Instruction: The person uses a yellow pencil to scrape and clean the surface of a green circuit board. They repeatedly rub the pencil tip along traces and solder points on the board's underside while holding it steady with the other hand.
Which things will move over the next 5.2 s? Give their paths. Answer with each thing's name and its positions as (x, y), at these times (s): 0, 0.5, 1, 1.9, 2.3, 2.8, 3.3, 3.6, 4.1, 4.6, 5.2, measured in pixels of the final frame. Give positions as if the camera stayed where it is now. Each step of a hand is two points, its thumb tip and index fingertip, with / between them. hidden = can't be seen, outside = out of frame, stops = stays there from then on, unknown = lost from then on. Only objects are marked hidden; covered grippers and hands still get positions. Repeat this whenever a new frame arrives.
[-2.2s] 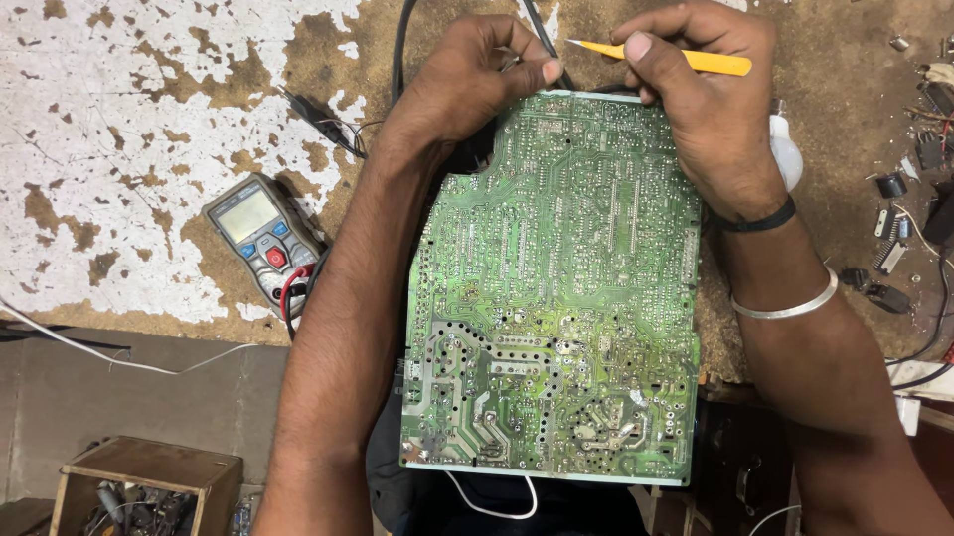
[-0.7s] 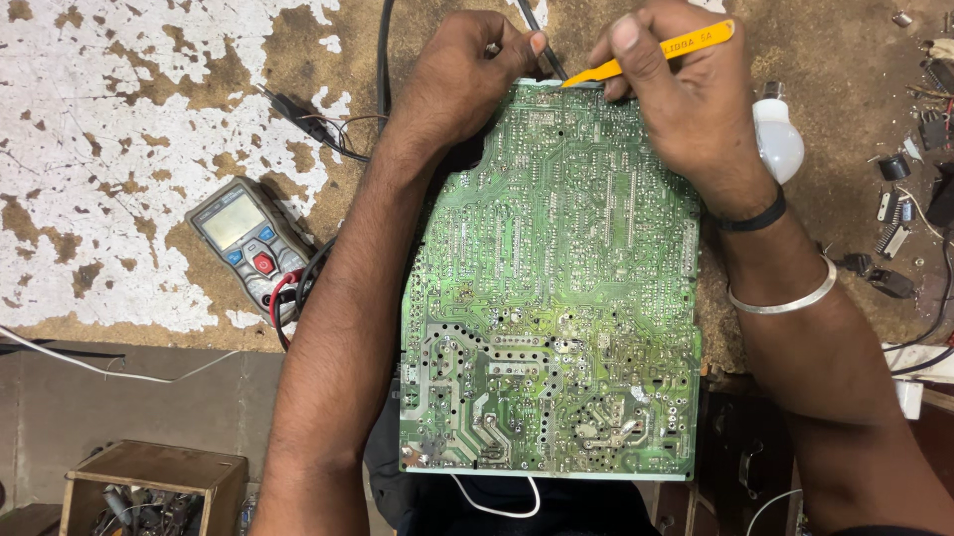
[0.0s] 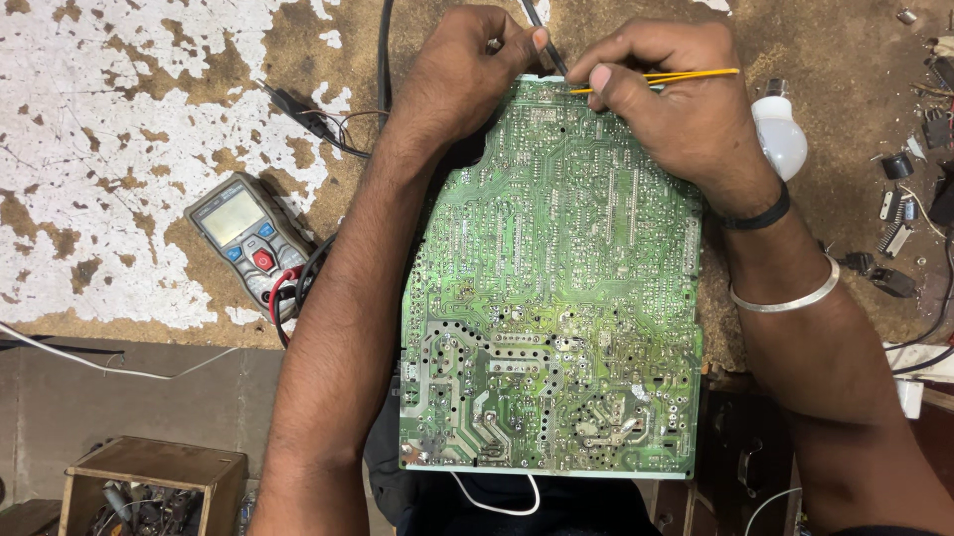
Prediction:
yellow tweezers: (656, 79) (663, 100) (673, 160) (612, 291) (600, 326) (597, 339) (587, 362) (598, 366) (610, 365) (606, 363) (585, 364)
green circuit board: (552, 283) (552, 305) (562, 345) (519, 435) (510, 468) (509, 475) (505, 495) (510, 500) (503, 503) (502, 500) (491, 503)
left hand: (543, 36)/(520, 66) (546, 59)/(520, 87) (559, 97)/(531, 122) (504, 208)/(482, 224) (492, 243)/(473, 254) (489, 255)/(470, 267) (479, 279)/(459, 286) (485, 286)/(467, 292) (479, 286)/(461, 295) (471, 277)/(452, 287) (466, 285)/(446, 294)
right hand: (592, 68)/(584, 75) (602, 89)/(588, 107) (617, 145)/(603, 153) (547, 274)/(539, 275) (540, 310)/(528, 306) (536, 325)/(527, 321) (530, 348)/(518, 346) (544, 350)/(527, 351) (559, 347)/(533, 354) (551, 341)/(529, 351) (521, 349)/(513, 336)

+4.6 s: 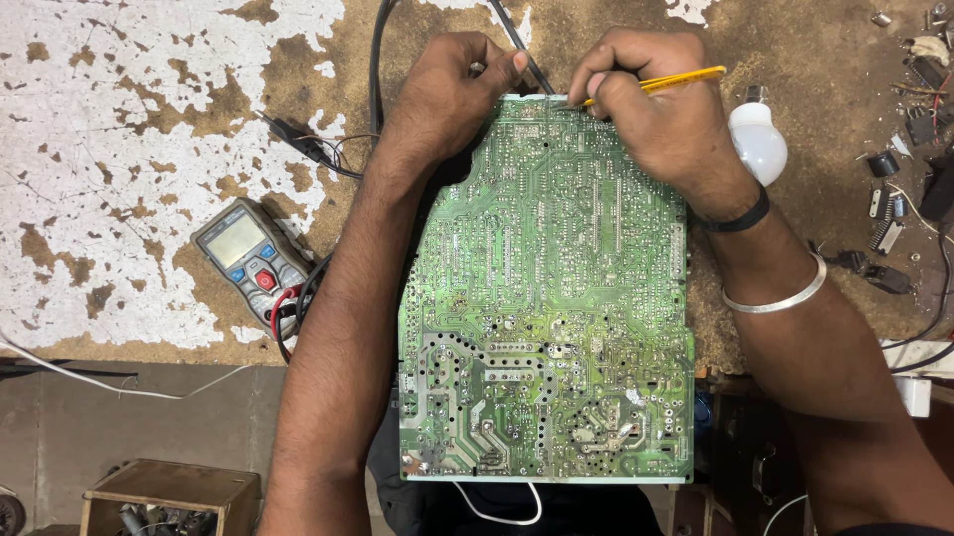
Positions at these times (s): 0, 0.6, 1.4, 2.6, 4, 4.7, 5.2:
yellow tweezers: (648, 86) (631, 75) (574, 45) (560, 113) (547, 175) (541, 205) (537, 230)
green circuit board: (546, 293) (536, 292) (518, 285) (514, 322) (505, 356) (503, 371) (505, 379)
left hand: (522, 55)/(501, 86) (518, 57)/(496, 88) (495, 51)/(479, 79) (494, 95)/(477, 117) (488, 132)/(474, 152) (487, 150)/(471, 173) (489, 160)/(473, 180)
right hand: (599, 72)/(578, 92) (575, 66)/(566, 66) (537, 72)/(536, 73) (514, 142)/(517, 136) (503, 197)/(505, 184) (502, 225)/(501, 213) (496, 242)/(502, 237)

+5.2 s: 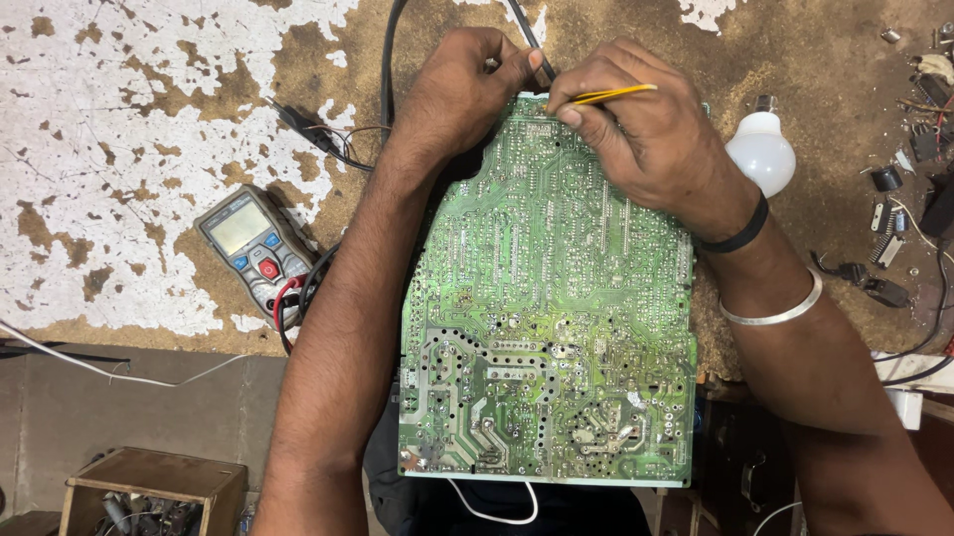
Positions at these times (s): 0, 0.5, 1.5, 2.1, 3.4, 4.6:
yellow tweezers: (602, 95) (611, 92) (639, 70) (641, 77) (667, 38) (630, 50)
green circuit board: (549, 293) (555, 292) (567, 295) (564, 303) (575, 287) (560, 282)
left hand: (536, 55)/(516, 84) (543, 51)/(522, 81) (550, 54)/(530, 84) (552, 65)/(530, 94) (563, 41)/(538, 72) (546, 42)/(527, 71)
right hand: (559, 111)/(562, 109) (567, 109)/(568, 105) (592, 96)/(587, 90) (595, 100)/(592, 104) (616, 67)/(606, 74) (594, 71)/(581, 66)

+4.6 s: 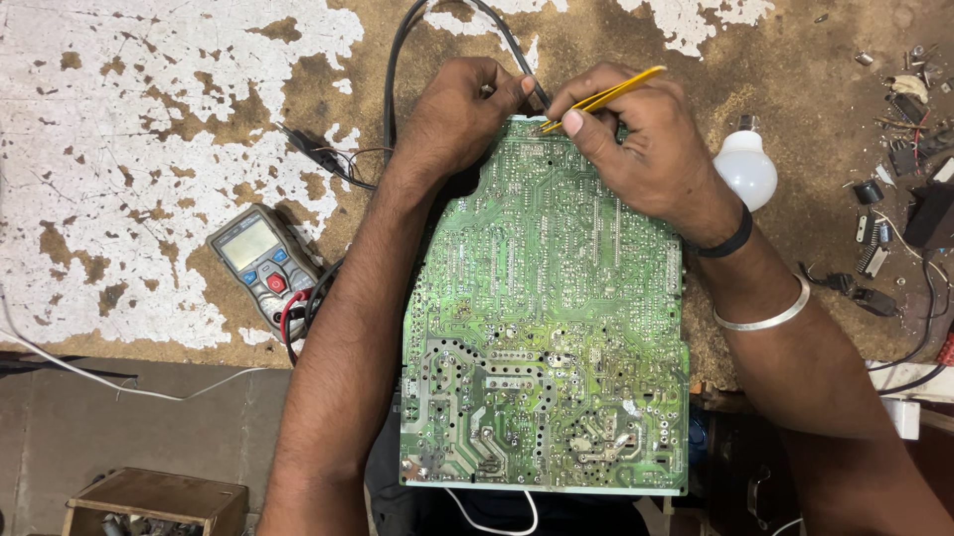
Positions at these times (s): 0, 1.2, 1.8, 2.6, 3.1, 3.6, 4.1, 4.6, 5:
yellow tweezers: (602, 98) (588, 72) (592, 62) (595, 67) (595, 75) (582, 77) (580, 75) (576, 74) (572, 68)
green circuit board: (544, 305) (533, 296) (529, 293) (531, 292) (531, 294) (526, 284) stops
left hand: (531, 84)/(514, 108) (515, 75)/(496, 102) (514, 73)/(494, 100) (515, 72)/(495, 99) (515, 71)/(495, 100) (510, 68)/(497, 96) (506, 66)/(500, 86) (504, 63)/(494, 83) (518, 77)/(503, 94)
right hand: (569, 116)/(560, 110) (545, 98)/(542, 93) (549, 88)/(551, 82) (554, 82)/(547, 84) (552, 88)/(545, 92) (543, 90)/(535, 93) (545, 91)/(540, 90) (545, 91)/(538, 90) (541, 88)/(531, 84)

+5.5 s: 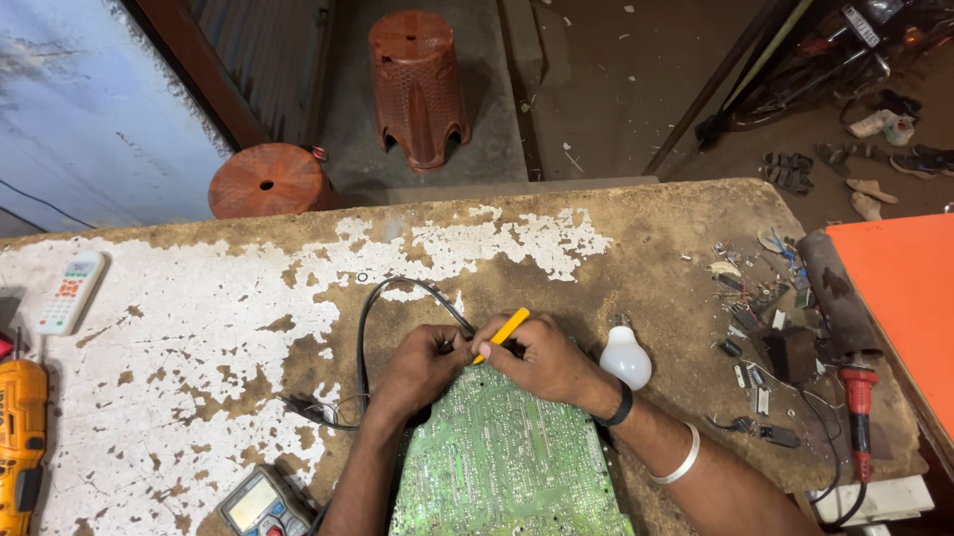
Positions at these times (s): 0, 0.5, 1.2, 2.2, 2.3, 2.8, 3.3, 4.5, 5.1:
yellow tweezers: (502, 333) (523, 307) (527, 303) (528, 314) (528, 315) (528, 319) (530, 317) (535, 337) (533, 334)
green circuit board: (504, 484) (515, 486) (516, 475) (523, 478) (523, 479) (528, 479) (531, 474) (535, 471) (545, 471)
left hand: (475, 350)/(458, 369) (474, 315)/(459, 346) (479, 305)/(470, 338) (484, 303)/(467, 339) (484, 303)/(468, 337) (487, 303)/(475, 333) (490, 298)/(477, 332) (494, 295)/(481, 328) (498, 295)/(484, 328)
right hand: (482, 350)/(478, 348) (503, 325)/(494, 325) (510, 318)/(503, 318) (509, 333)/(505, 331) (511, 335)/(504, 333) (507, 339)/(503, 334) (510, 341)/(504, 334) (515, 361)/(504, 353) (519, 367)/(509, 348)

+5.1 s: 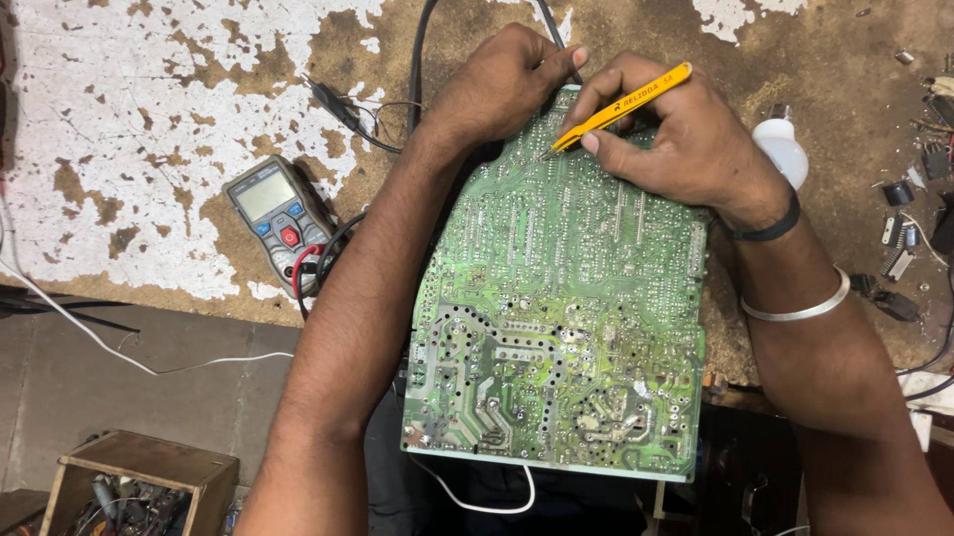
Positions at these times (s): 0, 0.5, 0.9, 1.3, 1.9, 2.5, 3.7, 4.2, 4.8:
yellow tweezers: (623, 106) (600, 128) (601, 113) (619, 110) (633, 119) (675, 94) (614, 129) (613, 132) (620, 141)
green circuit board: (563, 283) (573, 290) (576, 293) (578, 296) (580, 302) (581, 304) (562, 319) (563, 314) (571, 320)
left hand: (582, 51)/(544, 100) (592, 59)/(553, 102) (593, 63)/(571, 108) (600, 64)/(567, 105) (602, 69)/(564, 105) (605, 70)/(562, 110) (586, 97)/(555, 137) (587, 98)/(556, 137) (605, 98)/(566, 139)
right hand: (586, 147)/(581, 119) (577, 166)/(560, 145) (576, 159)/(565, 140) (590, 152)/(580, 131) (592, 154)/(591, 142) (613, 139)/(625, 116) (591, 181)/(577, 150) (576, 185)/(574, 153) (597, 171)/(589, 154)

